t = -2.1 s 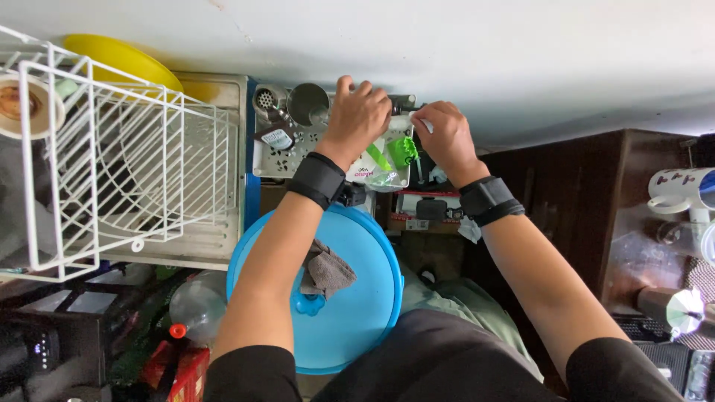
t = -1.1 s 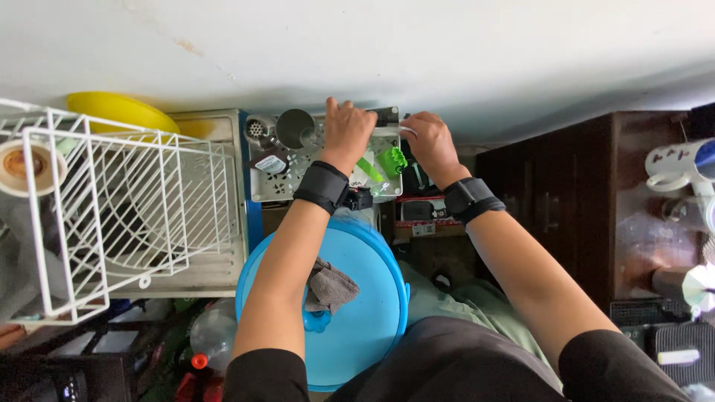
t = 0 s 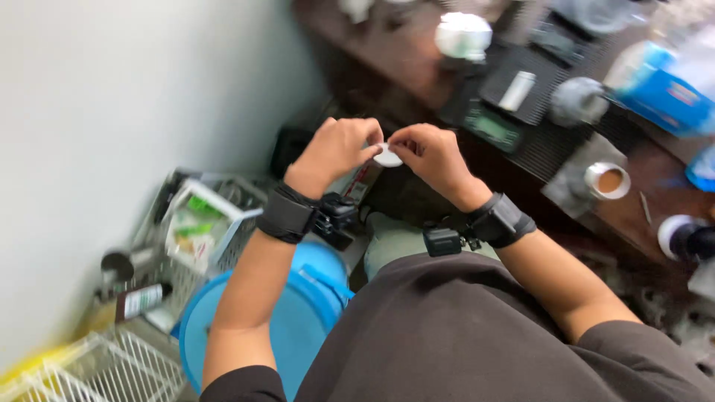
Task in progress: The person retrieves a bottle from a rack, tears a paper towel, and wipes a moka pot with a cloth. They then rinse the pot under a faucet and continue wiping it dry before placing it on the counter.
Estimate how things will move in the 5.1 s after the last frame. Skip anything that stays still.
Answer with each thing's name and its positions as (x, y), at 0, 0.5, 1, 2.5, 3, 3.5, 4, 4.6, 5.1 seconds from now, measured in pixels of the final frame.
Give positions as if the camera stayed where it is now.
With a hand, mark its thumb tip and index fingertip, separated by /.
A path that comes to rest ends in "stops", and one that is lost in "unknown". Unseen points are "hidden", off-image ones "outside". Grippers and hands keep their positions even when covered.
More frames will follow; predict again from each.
round white paper filter: (388, 156) (600, 190) (629, 179) (516, 99) (573, 102) (682, 142) (669, 156) (678, 160) (695, 167)
moka pot upper chamber with lid and handle: (463, 38) (463, 38) (463, 38) (462, 34) (511, 81) (626, 130) (640, 146) (650, 149) (665, 156)
left hand: (379, 146)/(374, 141) (601, 182)/(603, 171) (618, 172)/(615, 159) (477, 64)/(486, 3) (519, 74)/(517, 55) (630, 106)/(638, 121) (655, 158)/(646, 130) (668, 151)/(653, 126) (674, 174)/(671, 108)
right hand: (394, 149)/(394, 141) (620, 192)/(621, 186) (645, 183)/(661, 178) (527, 103)/(529, 96) (584, 107)/(590, 102) (681, 143)/outside (702, 160)/outside (713, 170)/outside (704, 184)/outside

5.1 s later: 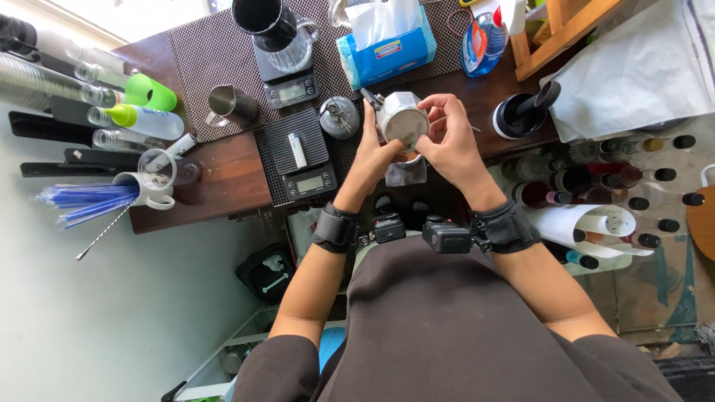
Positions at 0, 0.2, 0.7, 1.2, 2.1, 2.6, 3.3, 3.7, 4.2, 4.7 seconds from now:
moka pot upper chamber with lid and handle: (402, 119) (402, 117) (403, 116) (409, 127) (406, 142) (403, 143) stops
small gray cloth: (406, 172) (406, 172) (406, 172) (406, 172) (406, 172) (406, 172) (390, 161) (390, 158) (386, 159) (394, 162)
left hand: (402, 142)/(365, 97) (399, 139)/(365, 100) (404, 122)/(386, 97) (420, 152)/(397, 94) (381, 154)/(385, 139) (391, 171)/(381, 156) (401, 169)/(388, 141) (402, 171)/(388, 142) (395, 170)/(359, 136) (388, 174)/(378, 170)
right hand: (416, 138)/(423, 107) (417, 126)/(421, 104) (415, 121)/(423, 106) (424, 113)/(420, 107) (405, 173)/(403, 118) (411, 171)/(394, 130) (404, 169)/(393, 134) (400, 171)/(391, 122) (405, 165)/(383, 126) (432, 152)/(384, 135)

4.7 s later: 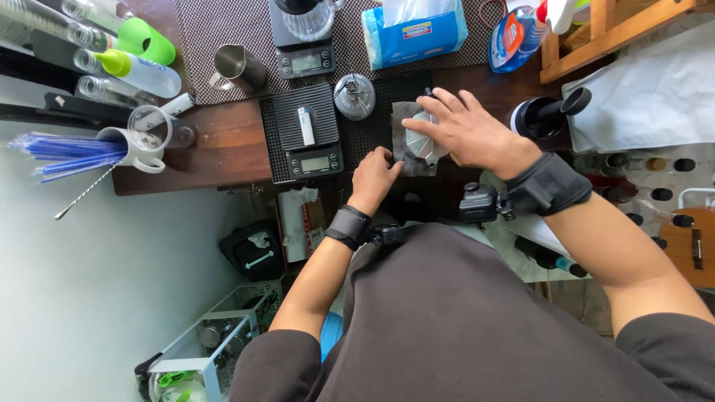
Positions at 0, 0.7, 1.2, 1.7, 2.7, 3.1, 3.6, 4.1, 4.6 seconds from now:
left hand: (398, 163)/(388, 157) (399, 164)/(390, 159) (399, 164)/(391, 163) (398, 164)/(391, 163) (398, 169)/(393, 162) (400, 169)/(394, 162) (403, 170)/(399, 165) (408, 165)/(402, 156) (399, 165)/(404, 156)
right hand: (453, 146)/(407, 121) (423, 164)/(418, 107) (434, 161)/(402, 123) (427, 169)/(399, 113) (450, 154)/(398, 140) (439, 161)/(397, 141) (427, 158)/(405, 119) (413, 161)/(406, 115) (441, 150)/(393, 139)

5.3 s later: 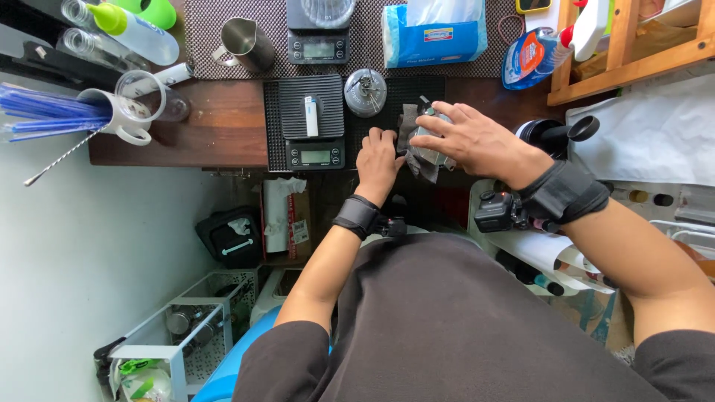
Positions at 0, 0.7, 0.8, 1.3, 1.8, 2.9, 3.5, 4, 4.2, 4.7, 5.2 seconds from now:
moka pot upper chamber with lid and handle: (432, 138) (433, 134) (433, 133) (434, 135) (435, 132) (444, 120) (459, 112) (442, 124) (442, 125) (436, 136) (437, 148)
small gray cloth: (416, 154) (418, 156) (419, 159) (422, 161) (422, 159) (417, 135) (420, 128) (409, 136) (405, 140) (401, 152) (405, 155)
left hand: (401, 158)/(392, 138) (408, 157)/(403, 124) (411, 154)/(408, 112) (415, 163)/(412, 101) (420, 167)/(418, 103) (426, 163)/(412, 104) (419, 140)/(426, 123) (390, 124)/(421, 117) (394, 130)/(410, 133) (385, 124)/(425, 122) (388, 131)/(430, 133)
right hand: (451, 159)/(410, 139) (453, 154)/(410, 138) (450, 153)/(410, 138) (452, 152)/(410, 137) (453, 150)/(412, 132) (444, 146)/(448, 86) (445, 139)/(465, 74) (435, 152)/(447, 89) (437, 154)/(449, 87) (450, 165)/(424, 111) (428, 165)/(437, 102)

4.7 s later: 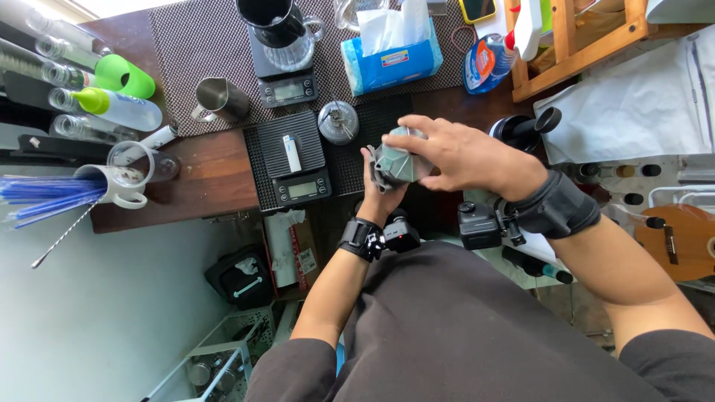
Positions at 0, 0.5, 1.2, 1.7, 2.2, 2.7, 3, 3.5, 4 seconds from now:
moka pot upper chamber with lid and handle: (402, 157) (407, 167) (389, 178) (388, 190) (388, 195) (379, 192) (387, 189) stops
small gray cloth: (382, 173) (386, 174) (374, 180) (371, 192) (371, 194) (367, 190) (363, 187) (370, 197) (374, 199)
left hand: (361, 149)/(399, 141) (365, 156)/(406, 150) (358, 155)/(393, 154) (356, 161)/(390, 163) (361, 163)/(391, 169) (359, 161)/(387, 162) (353, 159)/(384, 163) (370, 159)/(397, 162) (357, 154)/(396, 159)
right hand: (422, 181)/(385, 137) (401, 184)/(398, 126) (414, 203)/(370, 178) (418, 201)/(363, 191) (419, 216)/(350, 199) (397, 210)/(353, 180) (413, 205)/(363, 185) (415, 210)/(366, 184) (413, 199)/(365, 194)

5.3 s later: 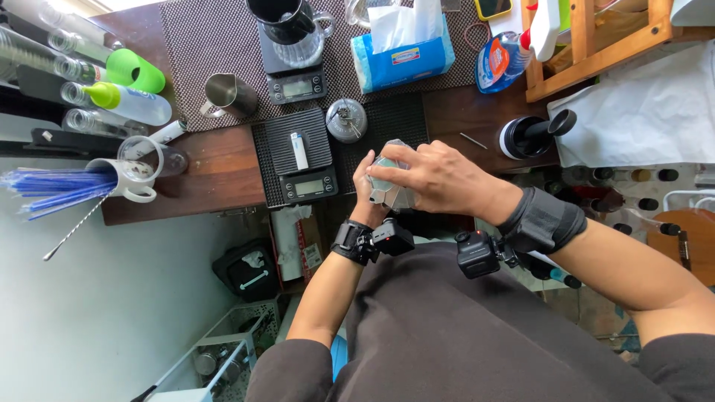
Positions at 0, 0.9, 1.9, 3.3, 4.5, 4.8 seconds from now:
moka pot upper chamber with lid and handle: (392, 180) (403, 151) (389, 167) (401, 163) (413, 135) (410, 134)
small gray cloth: (378, 188) (377, 181) (372, 176) (385, 184) (374, 174) (290, 191)
left hand: (368, 150)/(394, 152) (421, 159)/(419, 140) (358, 144)/(395, 136) (359, 143)/(405, 137) (359, 166)/(362, 155) (274, 188)/(270, 176)
right hand: (408, 195)/(373, 169) (421, 159)/(388, 131) (404, 192)/(371, 144) (403, 182)/(393, 123) (415, 161)/(412, 101) (401, 157)/(408, 103)

